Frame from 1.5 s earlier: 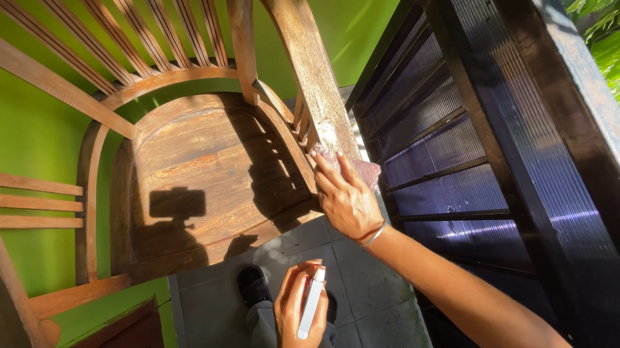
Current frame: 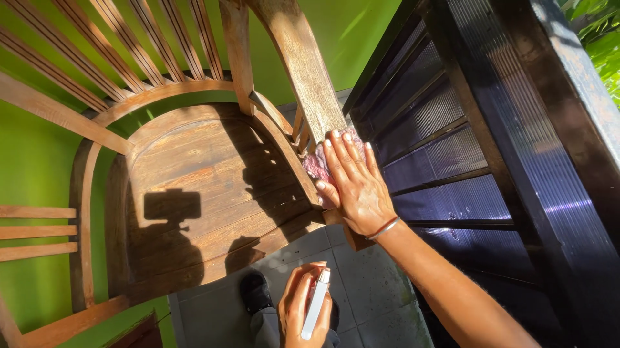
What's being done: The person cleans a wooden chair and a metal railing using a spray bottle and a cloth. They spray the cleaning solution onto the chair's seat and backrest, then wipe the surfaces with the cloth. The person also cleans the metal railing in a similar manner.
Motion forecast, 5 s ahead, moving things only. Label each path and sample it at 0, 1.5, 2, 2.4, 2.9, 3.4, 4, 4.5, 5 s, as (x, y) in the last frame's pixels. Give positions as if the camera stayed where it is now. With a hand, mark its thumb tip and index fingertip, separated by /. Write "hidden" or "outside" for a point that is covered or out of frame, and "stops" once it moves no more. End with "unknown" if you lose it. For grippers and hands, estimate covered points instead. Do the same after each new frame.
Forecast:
left hand: (326, 294)/(323, 274) (252, 235)/(250, 212) (260, 210)/(253, 182) (262, 167)/(255, 138) (221, 90)/(216, 64) outside outside outside outside
right hand: (317, 187)/(326, 144) (270, 51)/(275, 4) (270, 36)/outside (263, 30)/outside outside (244, 10)/outside (260, 96)/(246, 67) (253, 101)/(238, 68) (242, 116)/(232, 104)

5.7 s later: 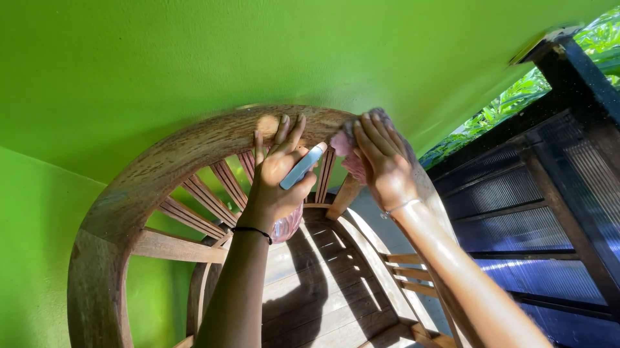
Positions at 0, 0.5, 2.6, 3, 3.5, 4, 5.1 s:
left hand: (310, 176)/(317, 168) (304, 177)/(312, 178) (381, 208)/(377, 205) (402, 214)/(418, 180) (391, 204)/(406, 182) (390, 203)/(406, 174) (435, 288)/(441, 277)
right hand: (352, 148)/(352, 125) (328, 132)/(329, 107) (430, 248)/(453, 220) (413, 231)/(430, 201) (421, 288)/(434, 254) (441, 334)/(456, 302) outside

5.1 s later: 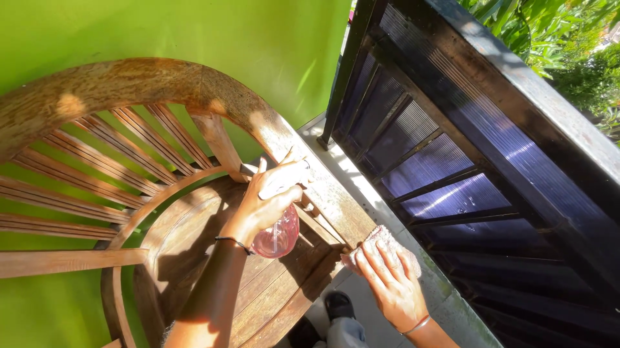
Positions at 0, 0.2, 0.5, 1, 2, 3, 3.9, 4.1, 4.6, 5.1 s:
left hand: (298, 192)/(309, 183) (300, 194)/(309, 182) (300, 191)/(304, 167) (331, 224)/(338, 208) (336, 219)/(345, 208) (335, 221)/(342, 208) (340, 230)/(347, 216) (337, 233)/(350, 213) (329, 259)/(336, 225) (354, 287)/(359, 246)
right hand: (364, 278)/(358, 250) (356, 271)/(353, 240) (330, 240)/(327, 211) (354, 266)/(350, 243) (405, 252)/(392, 244) (436, 296)/(438, 272) (354, 251)/(369, 220) (358, 267)/(371, 234) (363, 253)/(374, 232) (374, 238)/(377, 225)

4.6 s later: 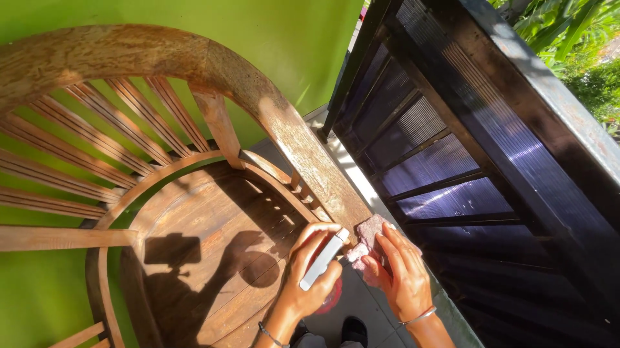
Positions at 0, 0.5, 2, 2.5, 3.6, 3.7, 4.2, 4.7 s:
left hand: (333, 262)/(343, 227) (357, 292)/(364, 250) (318, 321)/(312, 302) (313, 313)/(310, 303) (343, 304)/(349, 263) (351, 311)/(361, 282) (447, 345)/(449, 295) outside
right hand: (366, 257)/(379, 235) (379, 242)/(382, 228) (341, 306)/(331, 280) (388, 282)/(394, 262) (420, 278)/(408, 247) (430, 281)/(418, 256) (572, 280)/(561, 252) outside

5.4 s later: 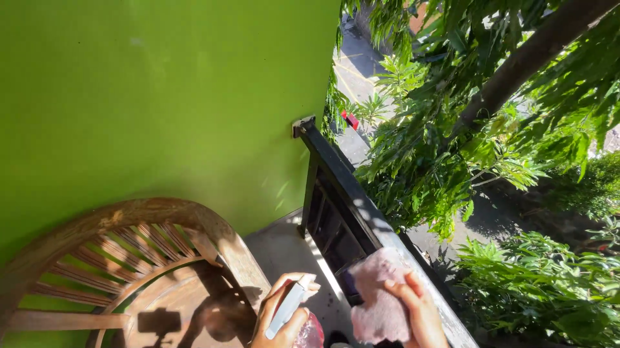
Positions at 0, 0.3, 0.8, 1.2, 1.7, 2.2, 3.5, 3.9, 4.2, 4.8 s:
left hand: (302, 316)/(313, 284) (311, 275)/(316, 249) (303, 256)/(303, 239) (313, 221)/(311, 201) (317, 194)/(316, 179) (310, 204)/(310, 194) (292, 214)/(293, 199) (296, 203)/(296, 194) (301, 204)/(298, 195) (287, 199)/(287, 190)
right hand: (390, 289)/(386, 273) (384, 207)/(396, 189) (320, 185)/(329, 168) (314, 175)/(319, 150) (309, 158)/(308, 135) (340, 199)/(332, 179) (310, 182)/(307, 167) (308, 187)/(301, 171) (313, 192)/(314, 176) (302, 184)/(299, 170)

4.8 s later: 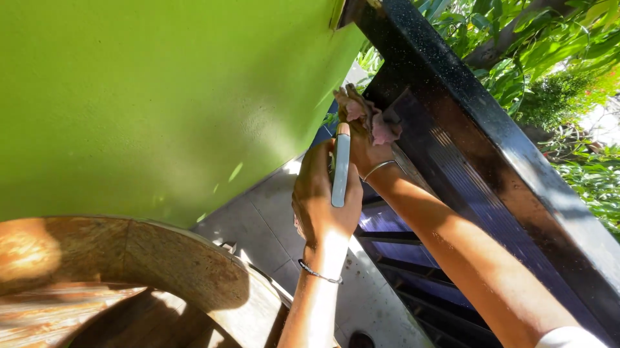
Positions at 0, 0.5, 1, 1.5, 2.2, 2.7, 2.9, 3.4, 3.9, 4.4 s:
left hand: (344, 163)/(339, 143) (340, 165)/(337, 146) (353, 167)/(351, 148) (357, 174)/(359, 158) (365, 181)/(366, 162) (387, 205)/(397, 187) (393, 221)/(398, 203) (405, 235)/(410, 201) (406, 236)/(416, 204) (399, 222)/(409, 205)
right hand: (349, 123)/(342, 94) (387, 214)/(384, 197) (387, 155)/(399, 129) (425, 189)/(417, 169) (395, 155)/(390, 132) (434, 207)/(424, 187) (434, 208)/(426, 187) (427, 197)/(415, 174) (412, 186)/(404, 173) (412, 188)/(406, 169)

